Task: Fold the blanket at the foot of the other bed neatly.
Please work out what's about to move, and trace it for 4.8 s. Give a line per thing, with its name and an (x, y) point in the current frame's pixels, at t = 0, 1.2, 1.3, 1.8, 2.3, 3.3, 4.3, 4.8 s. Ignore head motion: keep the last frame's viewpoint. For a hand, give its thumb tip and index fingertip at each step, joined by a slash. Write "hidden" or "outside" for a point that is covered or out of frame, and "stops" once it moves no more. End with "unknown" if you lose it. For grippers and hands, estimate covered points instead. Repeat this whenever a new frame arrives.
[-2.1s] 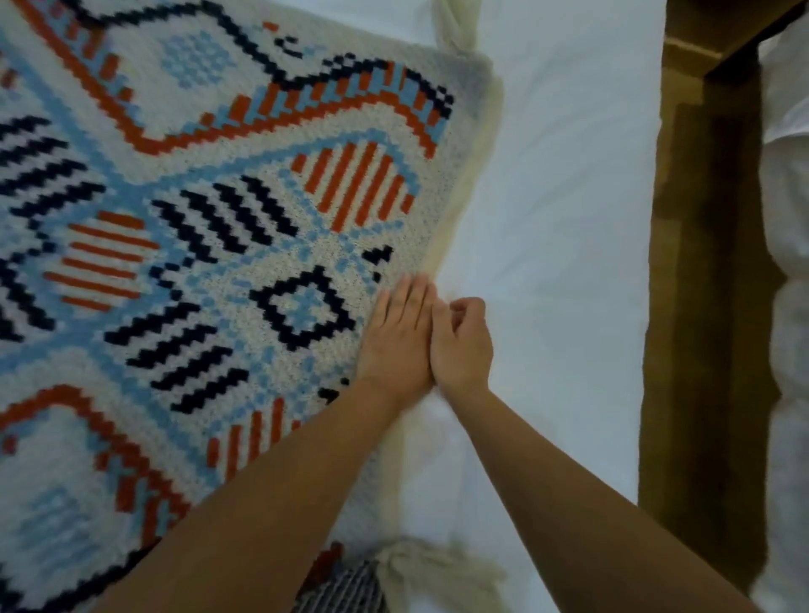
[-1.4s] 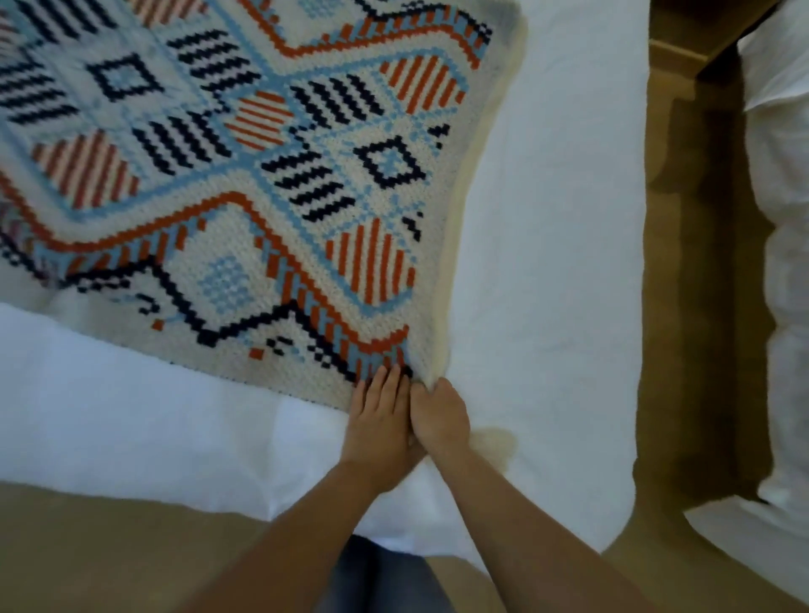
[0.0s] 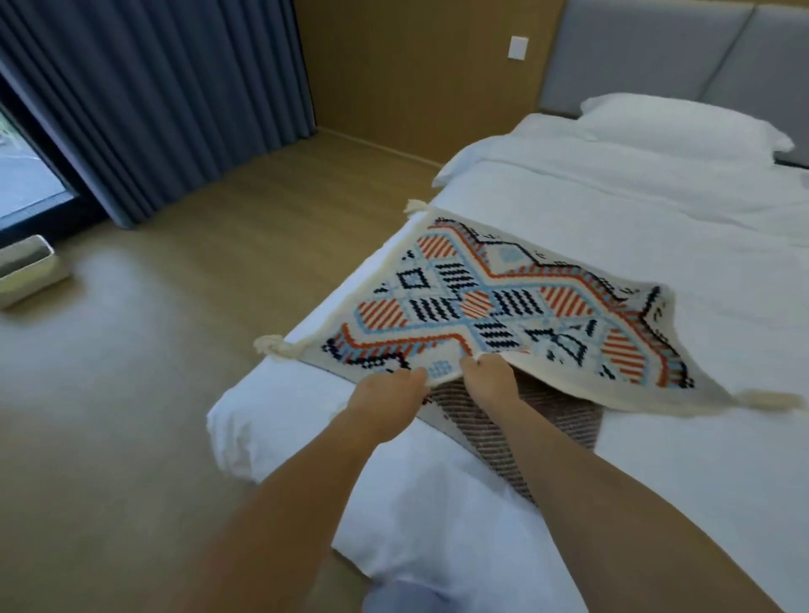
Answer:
patterned knit blanket with tassels: (506, 322) (441, 325) (441, 330) (437, 329) (444, 307) (431, 269) (464, 337) (460, 308)
left hand: (422, 385)/(414, 382) (272, 350)/(286, 344) (276, 361)/(296, 344) (265, 360)/(270, 357) (327, 297)/(338, 296) (367, 206)/(375, 210) (503, 278)/(530, 283) (490, 223)/(511, 201)
right hand: (464, 356)/(474, 379) (316, 337)/(322, 353) (316, 337)/(317, 353) (297, 340)/(299, 349) (342, 309)/(334, 319) (385, 219)/(368, 221) (527, 316)/(548, 340) (462, 221)/(469, 225)

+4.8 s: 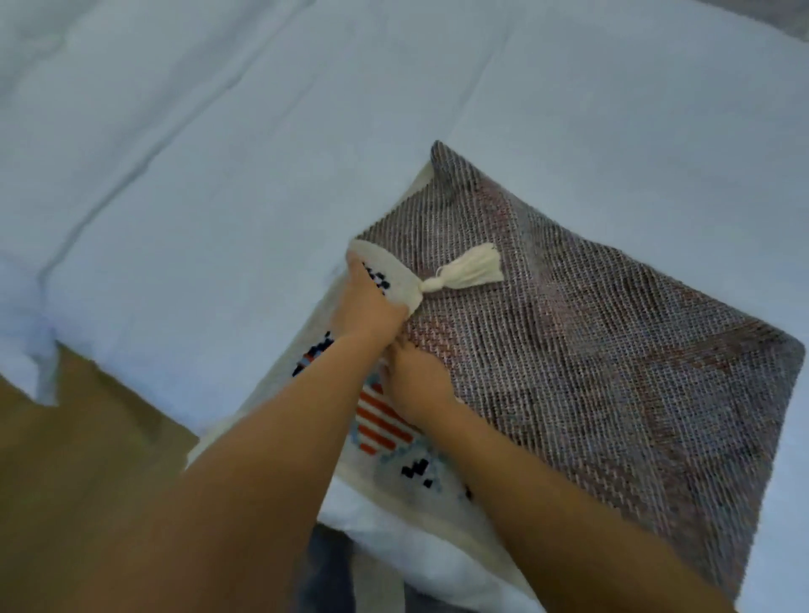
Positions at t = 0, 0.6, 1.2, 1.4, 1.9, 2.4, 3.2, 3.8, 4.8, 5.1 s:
patterned knit blanket with tassels: (544, 373) (506, 383) (464, 368) (466, 369) (524, 363) (524, 363) (555, 399) (579, 400) (496, 360) (441, 345)
left hand: (409, 299)/(346, 246) (356, 401)/(356, 351) (223, 464)/(245, 430) (220, 484)/(244, 424) (390, 422)/(357, 437) (645, 545)/(649, 511) outside/(646, 589) (720, 606)/(720, 552) (532, 347)/(533, 362) (357, 288)/(359, 295)
right hand: (382, 357)/(378, 342) (324, 475)/(321, 446) (252, 482)/(252, 436) (254, 484)/(253, 435) (401, 477)/(417, 438) (605, 606)/(647, 565) outside outside (457, 456)/(473, 444) (297, 393)/(315, 383)

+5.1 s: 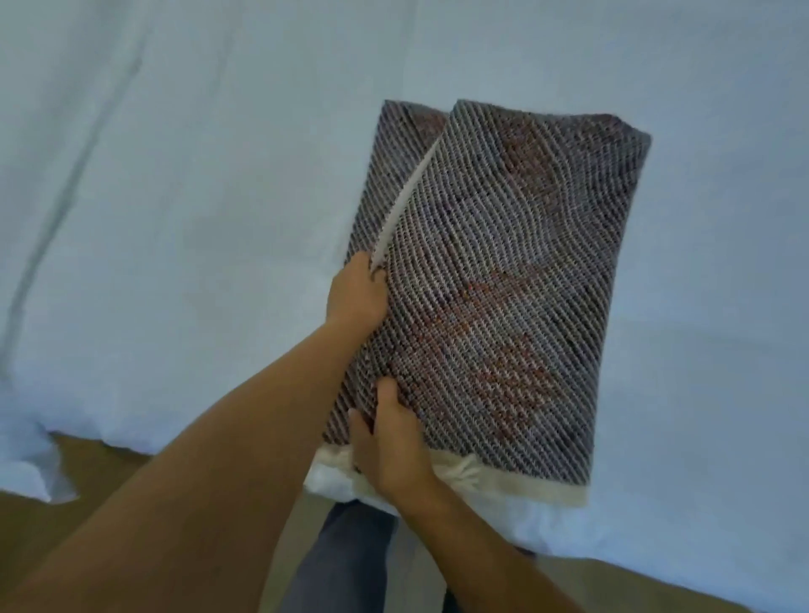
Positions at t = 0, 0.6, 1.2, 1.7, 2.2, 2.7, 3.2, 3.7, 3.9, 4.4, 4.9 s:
patterned knit blanket with tassels: (487, 297) (461, 288) (454, 297) (449, 319) (422, 314) (462, 280) (481, 260) (476, 257) (472, 264) (470, 269) (468, 281)
left hand: (375, 263)/(378, 271) (346, 290)/(344, 298) (322, 450)/(325, 458) (296, 493)/(286, 492) (258, 435)/(267, 433) (381, 298)/(385, 274) (486, 162)/(475, 123) (488, 131)/(453, 128) (474, 132)/(435, 135) (464, 114)/(428, 118) (470, 157)/(460, 126)
right hand: (353, 402)/(367, 384) (312, 412)/(328, 394) (334, 423)/(343, 438) (316, 466)/(323, 456) (274, 479)/(275, 436) (413, 307)/(425, 277) (495, 180)/(504, 144) (501, 158)/(527, 143) (524, 159)/(566, 162) (562, 147)/(607, 160) (482, 177)/(493, 147)

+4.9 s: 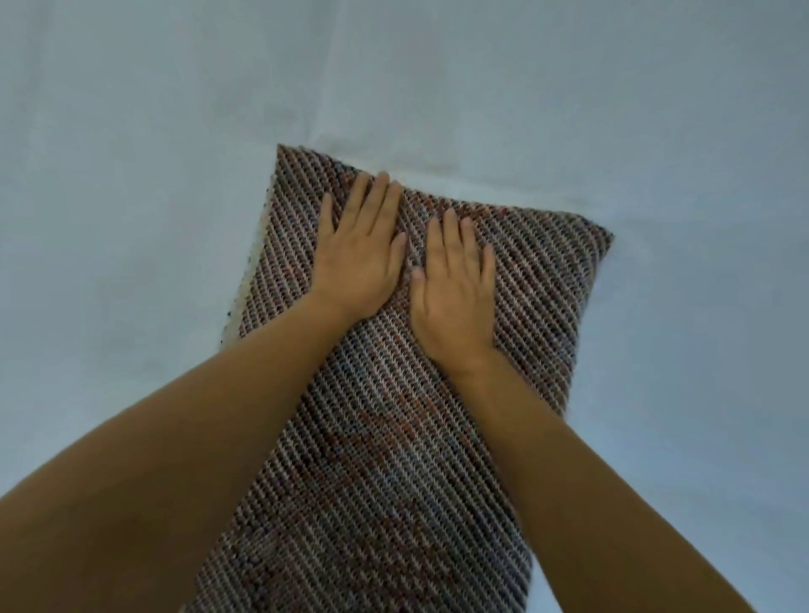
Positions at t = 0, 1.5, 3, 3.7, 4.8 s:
patterned knit blanket with tassels: (398, 398) (398, 398) (399, 418) (362, 536) (368, 534)
left hand: (401, 229)/(389, 177) (282, 524)/(268, 464) (391, 265)/(355, 202) outside (366, 545)/(344, 471)
right hand: (415, 264)/(434, 214) (413, 544)/(452, 496) (459, 279)/(517, 254) outside (401, 530)/(425, 471)

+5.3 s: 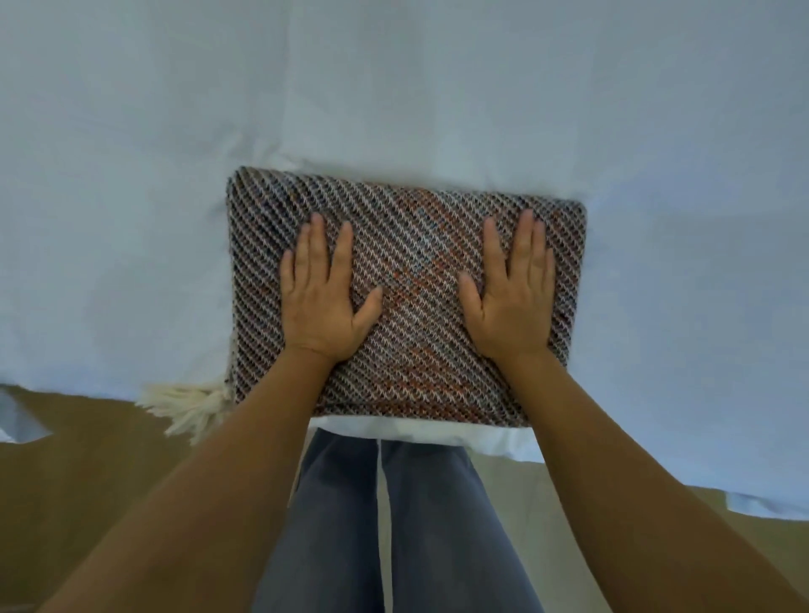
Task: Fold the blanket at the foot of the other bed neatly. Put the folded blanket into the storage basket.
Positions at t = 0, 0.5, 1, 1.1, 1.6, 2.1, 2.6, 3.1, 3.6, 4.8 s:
patterned knit blanket with tassels: (404, 301) (404, 301) (398, 303) (399, 307) (411, 378) outside outside outside outside outside
left hand: (377, 280)/(339, 218) (364, 275)/(315, 212) (328, 305)/(243, 247) (306, 287)/(212, 242) (321, 342)/(301, 294) outside outside outside outside outside
right hand: (465, 267)/(496, 216) (493, 271)/(540, 224) (492, 322)/(551, 285) (492, 311)/(577, 281) (564, 367)/(567, 392) outside outside outside outside outside

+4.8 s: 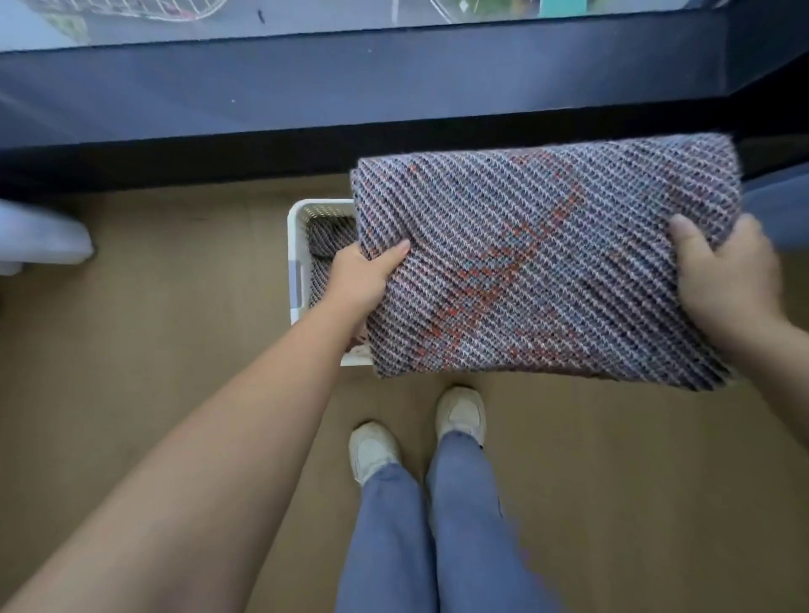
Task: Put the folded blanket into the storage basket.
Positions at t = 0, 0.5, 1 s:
patterned knit blanket with tassels: (544, 262) (414, 270) (411, 264)
left hand: (409, 240)/(396, 240) (332, 257)/(310, 255) (401, 317)/(383, 226)
right hand: (683, 210)/(700, 225) (504, 258)/(515, 264) (428, 295)/(437, 210)

